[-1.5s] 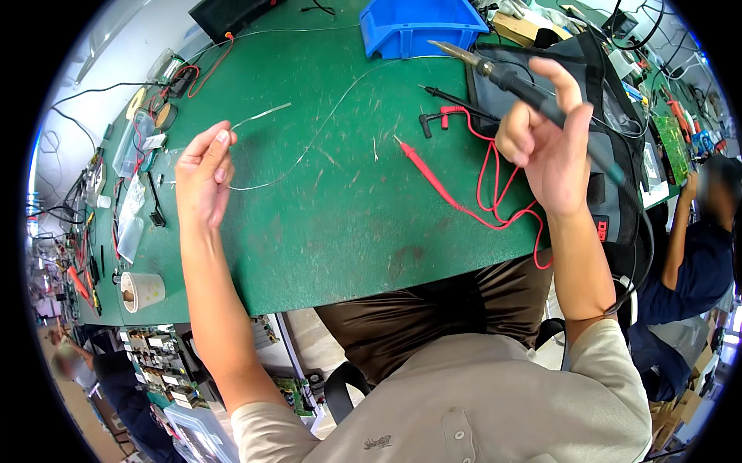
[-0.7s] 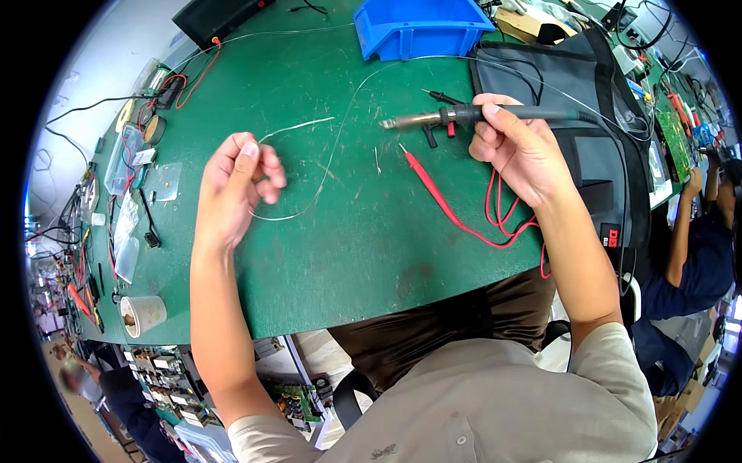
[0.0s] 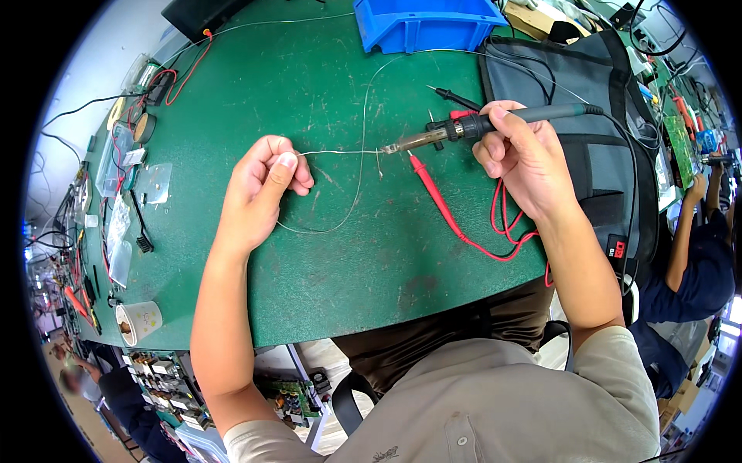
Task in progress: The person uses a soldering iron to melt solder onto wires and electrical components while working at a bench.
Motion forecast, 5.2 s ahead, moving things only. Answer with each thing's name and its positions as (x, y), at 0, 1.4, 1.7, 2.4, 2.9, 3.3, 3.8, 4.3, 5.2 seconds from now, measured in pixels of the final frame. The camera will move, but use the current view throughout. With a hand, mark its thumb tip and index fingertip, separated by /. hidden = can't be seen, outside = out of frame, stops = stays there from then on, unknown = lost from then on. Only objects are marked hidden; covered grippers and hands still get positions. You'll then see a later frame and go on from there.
soldering iron: (485, 124) (486, 123) (485, 123) (486, 124) (486, 123) (485, 123) (485, 124) (493, 118) (523, 128)
long silver solder wire: (362, 160) (364, 159) (362, 158) hidden hidden (364, 159) (365, 158) (351, 145) (278, 91)
right hand: (499, 107)/(490, 118) (497, 105)/(492, 123) (495, 109)/(489, 121) (496, 108)/(489, 121) (497, 108)/(488, 121) (496, 108)/(488, 123) (495, 108)/(489, 123) (506, 105)/(496, 117) (532, 118)/(519, 122)

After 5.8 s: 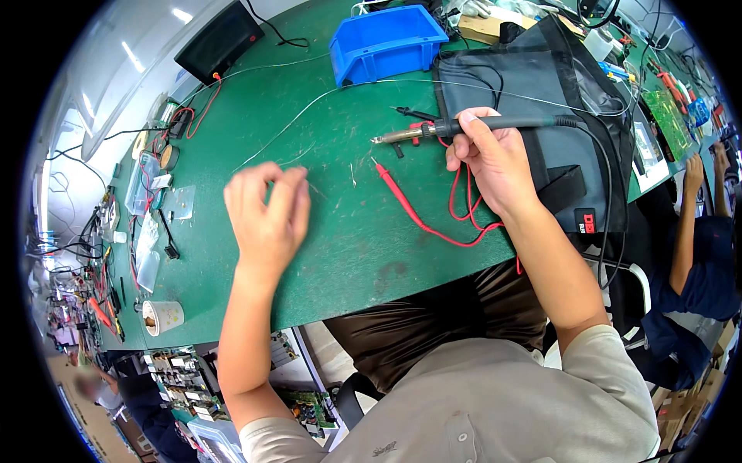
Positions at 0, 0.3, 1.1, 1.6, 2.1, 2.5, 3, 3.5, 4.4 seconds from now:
small metal needle: (352, 174) (352, 174) (352, 178) (355, 177) (356, 174) (356, 172) (353, 174) (351, 175) (352, 193)
left hand: (297, 185)/(297, 172) (331, 206)/(340, 187) (336, 182)/(333, 174) (344, 179)/(347, 169) (345, 196)/(355, 179) (340, 197)/(350, 172) (339, 199)/(353, 169) (328, 185)/(332, 174) (339, 200)/(343, 186)

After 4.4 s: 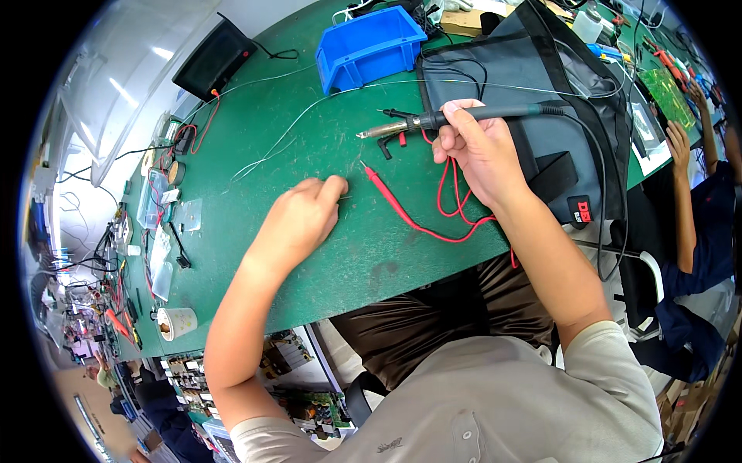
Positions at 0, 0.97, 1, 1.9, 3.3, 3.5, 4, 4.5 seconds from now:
soldering iron: (452, 117) (468, 116) (468, 116) (427, 140) (406, 160) (433, 124) (457, 101) (446, 95)
red test probe with lead: (387, 194) (387, 194) (387, 194) (387, 194) (387, 194) (387, 194) (387, 194) (399, 221)
small metal needle: (343, 197) (325, 196) (328, 193) (373, 179) (283, 155) (311, 162) hidden hidden
left hand: (332, 204)/(335, 191) (327, 199)/(315, 184) (327, 197)/(313, 182) (370, 186)/(337, 175) (279, 164)/(280, 145) (308, 172)/(317, 161) (381, 214)/(384, 208) (405, 234)/(408, 226)
right hand: (451, 106)/(446, 113) (451, 109)/(433, 98) (449, 112)/(430, 102) (382, 176)/(383, 138) (375, 180)/(368, 169) (409, 117)/(398, 125) (496, 75)/(444, 82) (458, 75)/(428, 79)

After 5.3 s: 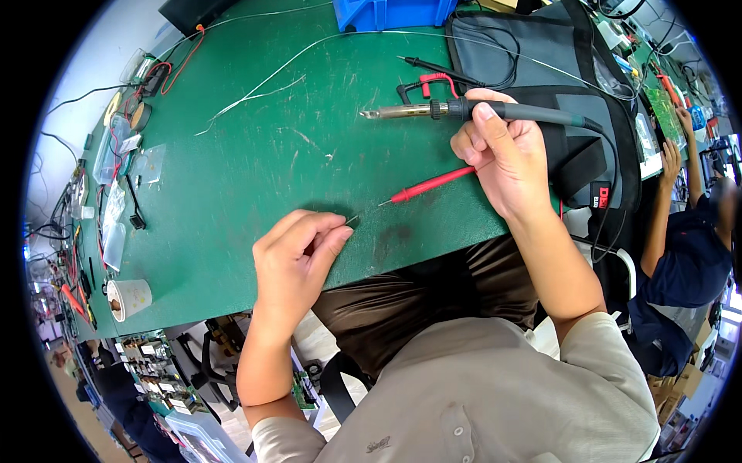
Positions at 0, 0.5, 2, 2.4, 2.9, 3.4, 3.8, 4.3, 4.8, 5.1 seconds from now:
soldering iron: (475, 110) (470, 131) (455, 106) (453, 105) (454, 109) (461, 103) (462, 102) (463, 108) stops
red test probe with lead: (431, 184) (431, 184) (431, 184) (418, 166) (419, 163) (422, 163) (418, 164) stops
small metal needle: (350, 220) (345, 234) (392, 231) (437, 214) (436, 208) (433, 210) (425, 218) (348, 177) (365, 177) (366, 173)
left hand: (343, 233)/(336, 224) (329, 244)/(330, 235) (374, 235)/(369, 232) (416, 219)/(413, 218) (416, 214)/(415, 210) (417, 215)/(412, 213) (406, 222)/(405, 218) (330, 181)/(324, 177) (346, 184)/(337, 177) (345, 180)/(339, 174)
right hand: (483, 108)/(468, 94) (464, 127)/(447, 116) (444, 98)/(436, 108) (447, 95)/(435, 102) (444, 110)/(439, 103) (454, 99)/(443, 94) (452, 97)/(442, 100) (463, 97)/(452, 106) (470, 105)/(456, 113) (467, 101)/(453, 106)

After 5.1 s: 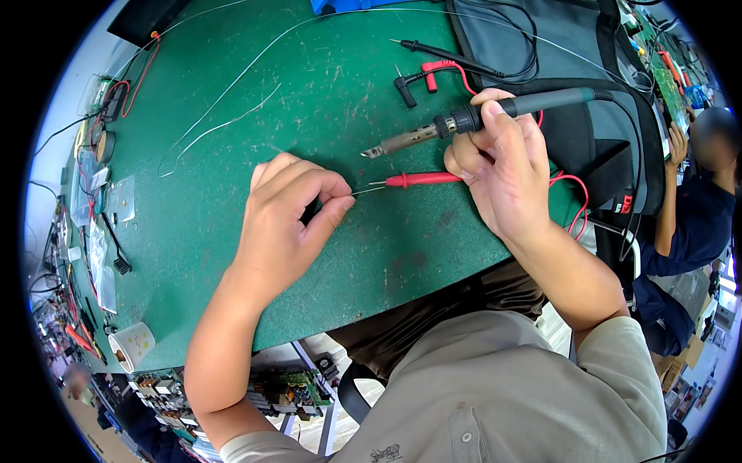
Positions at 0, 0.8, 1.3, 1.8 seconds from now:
soldering iron: (485, 116) (486, 127) (488, 132) (489, 140)
right hand: (492, 101)/(474, 107) (489, 117)/(483, 116) (496, 125)/(483, 118) (506, 138)/(488, 126)

